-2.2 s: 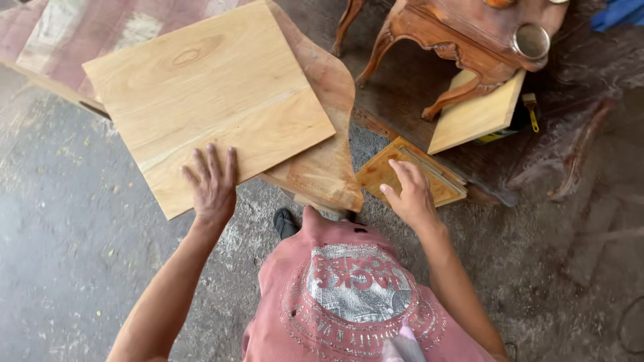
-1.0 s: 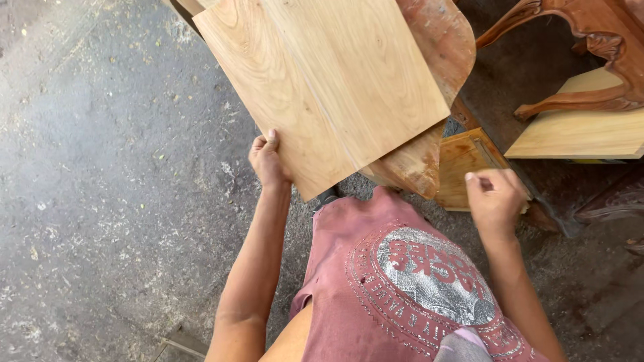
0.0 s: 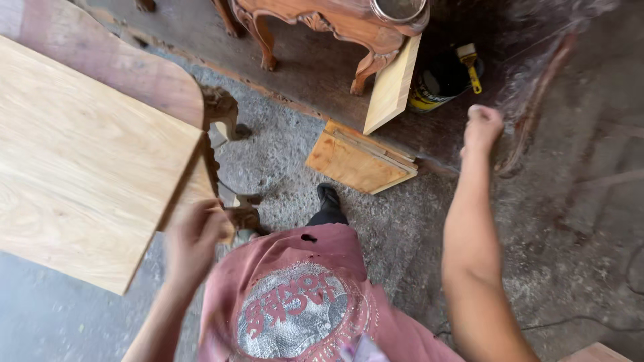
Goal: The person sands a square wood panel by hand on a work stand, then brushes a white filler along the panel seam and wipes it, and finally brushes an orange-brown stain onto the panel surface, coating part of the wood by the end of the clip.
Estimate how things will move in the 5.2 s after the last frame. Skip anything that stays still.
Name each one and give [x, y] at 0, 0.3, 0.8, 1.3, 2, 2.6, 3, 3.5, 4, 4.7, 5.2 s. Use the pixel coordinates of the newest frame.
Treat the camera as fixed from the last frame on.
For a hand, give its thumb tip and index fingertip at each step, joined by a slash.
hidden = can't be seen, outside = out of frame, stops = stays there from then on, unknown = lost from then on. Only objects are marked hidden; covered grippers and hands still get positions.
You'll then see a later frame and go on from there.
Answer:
green and yellow open can: [443, 80] [443, 80] [443, 103] [425, 174] [65, 315] outside outside outside outside outside outside
yellow-handled paintbrush: [470, 66] [470, 66] [506, 137] [511, 226] [274, 246] outside outside [103, 216] [135, 224] [106, 202] [51, 171]
left hand: [219, 216]/[218, 204] [412, 164]/[396, 154] [438, 93]/[419, 90] [388, 183]/[391, 146] [72, 344]/[24, 307] outside outside outside outside outside outside
right hand: [473, 101]/[476, 100] [480, 64]/[493, 73] [508, 152]/[498, 156] [528, 258]/[523, 251] [158, 280]/[159, 274] outside [17, 214]/[16, 206] [101, 231]/[111, 229] [125, 231]/[131, 229] [103, 207]/[108, 207] [55, 181]/[60, 174]

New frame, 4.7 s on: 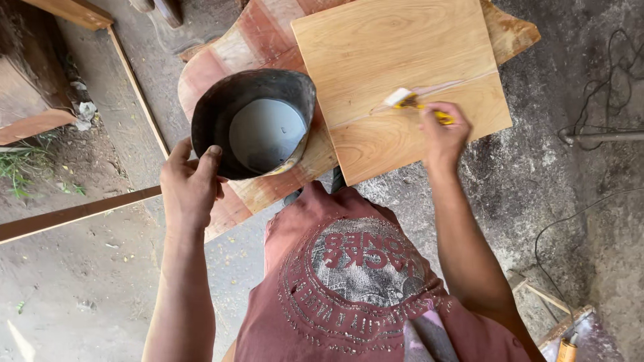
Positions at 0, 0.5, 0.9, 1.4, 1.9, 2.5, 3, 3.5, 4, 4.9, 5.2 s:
green and yellow open can: [254, 124] [257, 122] [250, 122] [257, 123] [281, 131] [286, 126] [278, 117] [265, 126] [261, 125] [261, 122] [247, 124]
yellow-handled paintbrush: [417, 106] [371, 113] [350, 109] [402, 96] [312, 146] [362, 118] [449, 117] [402, 106] [494, 74] [482, 80] [473, 79]
left hand: [215, 148]/[213, 142] [226, 149]/[209, 134] [251, 182]/[181, 137] [260, 178]/[233, 167] [285, 183]/[267, 173] [292, 181]/[276, 166] [275, 171]/[252, 161] [277, 184]/[248, 175] [280, 179]/[249, 171] [277, 176]/[249, 170] [265, 176]/[236, 173]
right hand: [420, 109]/[423, 107] [385, 112]/[383, 106] [365, 106]/[362, 100] [408, 90]/[407, 87] [316, 148]/[303, 142] [369, 112]/[370, 105] [470, 121]/[467, 113] [393, 117]/[394, 101] [488, 76]/[490, 69] [488, 84]/[490, 73] [465, 90]/[469, 76]

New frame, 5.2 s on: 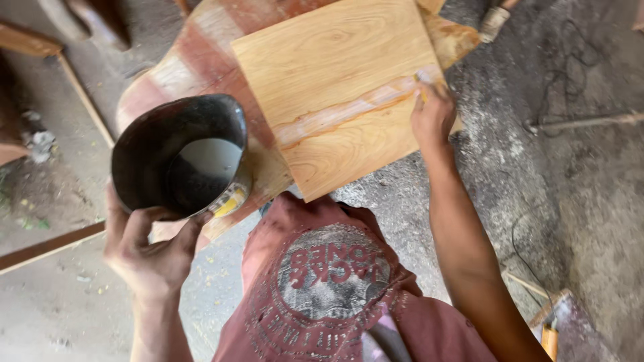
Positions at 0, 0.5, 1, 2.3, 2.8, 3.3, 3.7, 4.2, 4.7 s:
green and yellow open can: [183, 158] [138, 171] [123, 179] [102, 178] [125, 168] [242, 130] [326, 132] [227, 186] [143, 185]
yellow-handled paintbrush: [422, 86] [352, 114] [270, 135] [304, 119] [374, 93] [428, 62] [412, 69] [452, 61] [362, 88]
left hand: [208, 208]/[176, 210] [186, 215]/[149, 220] [172, 222]/[135, 226] [152, 222]/[114, 222] [168, 217]/[129, 218] [254, 212]/[222, 234] [323, 218]/[293, 237] [242, 211]/[220, 245] [191, 203]/[164, 227]
right hand: [416, 97]/[418, 85] [353, 111]/[353, 106] [272, 144]/[271, 137] [307, 115]/[307, 110] [375, 85]/[377, 83] [432, 57]/[429, 54] [416, 65]/[412, 65] [462, 59]/[458, 53] [371, 81]/[366, 72]

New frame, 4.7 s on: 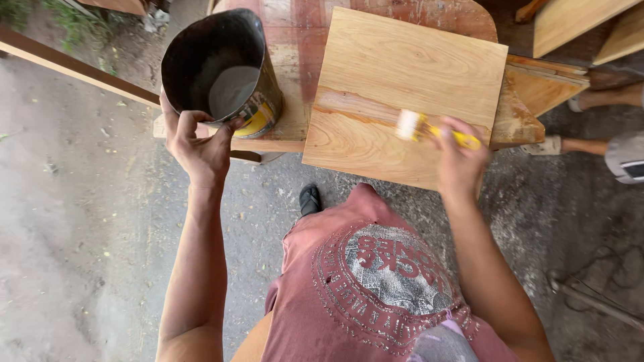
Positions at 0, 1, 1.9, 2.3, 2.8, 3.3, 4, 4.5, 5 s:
square light wood panel: [404, 101] [404, 101] [412, 106] [557, 66] [472, 45] [402, 72] [428, 76] stops
green and yellow open can: [221, 75] [225, 71] [213, 70] [213, 70] [213, 70] [213, 70] [213, 70] [213, 70] [256, 71]
yellow-handled paintbrush: [433, 131] [496, 180] [534, 184] [576, 199] [562, 188] [549, 161] [500, 149] [469, 104] [299, 67]
left hand: [240, 120]/[210, 121] [241, 134]/[164, 97] [343, 171]/[352, 147] [433, 84]/[429, 78] [357, 69]/[352, 69] [351, 127]/[351, 129] [369, 143]/[362, 146] [178, 66]/[125, 73] [225, 95]/[206, 54]
right hand: [444, 129]/[445, 120] [509, 179]/[510, 178] [549, 190]/[550, 184] [593, 205]/[591, 200] [580, 192]/[577, 190] [570, 162]/[567, 156] [509, 151]/[511, 143] [483, 103]/[484, 94] [312, 75]/[302, 59]

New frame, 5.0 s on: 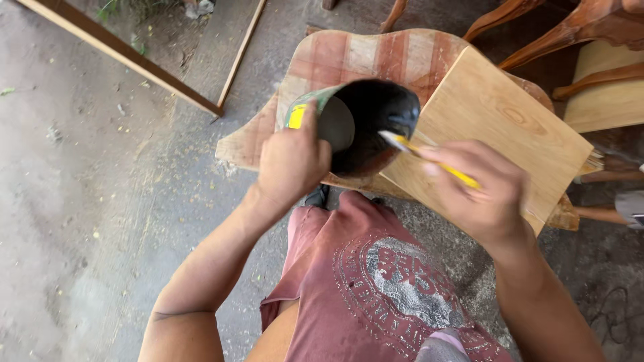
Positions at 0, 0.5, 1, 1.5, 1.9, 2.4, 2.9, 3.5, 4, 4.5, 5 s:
green and yellow open can: [352, 128] [362, 124] [377, 119] [362, 118] [361, 120] [374, 120] [371, 117] [360, 111] [358, 113] [354, 115] [392, 134]
yellow-handled paintbrush: [425, 157] [377, 132] [502, 165] [438, 147] [443, 150] [440, 146] [484, 174] [449, 148] [434, 114] [522, 185] hidden
left hand: [317, 144]/[308, 101] [345, 135]/[338, 94] [325, 118]/[327, 85] [311, 120]/[321, 88] [312, 124]/[319, 93] [325, 121]/[329, 88] [324, 116]/[326, 84] [312, 119]/[313, 85] [311, 125]/[304, 92] [326, 166]/[319, 139] [376, 179]/[370, 169]
right hand: [434, 165]/[433, 152] [378, 138]/[381, 136] [528, 171]/[526, 165] [445, 151]/[447, 146] [448, 153]/[449, 146] [442, 144]/[443, 138] [478, 168]/[477, 162] [461, 151]/[461, 147] [426, 116]/[432, 121] [525, 184]/[526, 178] [384, 155]/[381, 147]

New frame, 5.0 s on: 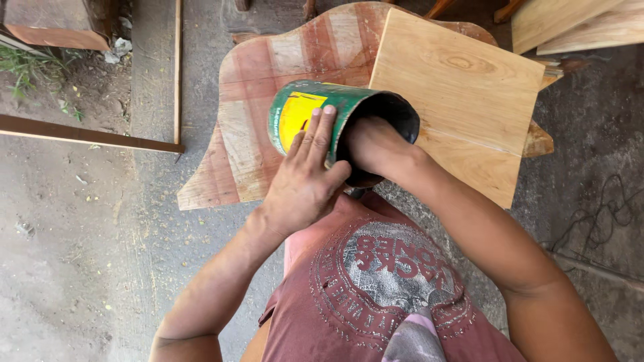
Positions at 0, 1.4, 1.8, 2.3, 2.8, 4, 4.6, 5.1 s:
green and yellow open can: [340, 129] [348, 117] [348, 113] [349, 114] [343, 114] [347, 119] [355, 115] [353, 116]
yellow-handled paintbrush: hidden [430, 150] [408, 152] [472, 168] [511, 168] [375, 124] [498, 157] [463, 157]
left hand: [341, 178]/[331, 171] [331, 170]/[319, 151] [330, 167]/[319, 147] [334, 168]/[320, 146] [333, 168]/[318, 146] [360, 176]/[339, 159] [348, 170]/[322, 156] [349, 171]/[323, 154]
right hand: [344, 145]/[340, 139] [435, 170]/[432, 153] [419, 171]/[413, 155] [483, 180]/[480, 168] [506, 178]/[506, 166] [375, 128]/[374, 122] [507, 162]/[509, 153] [459, 167]/[462, 155]

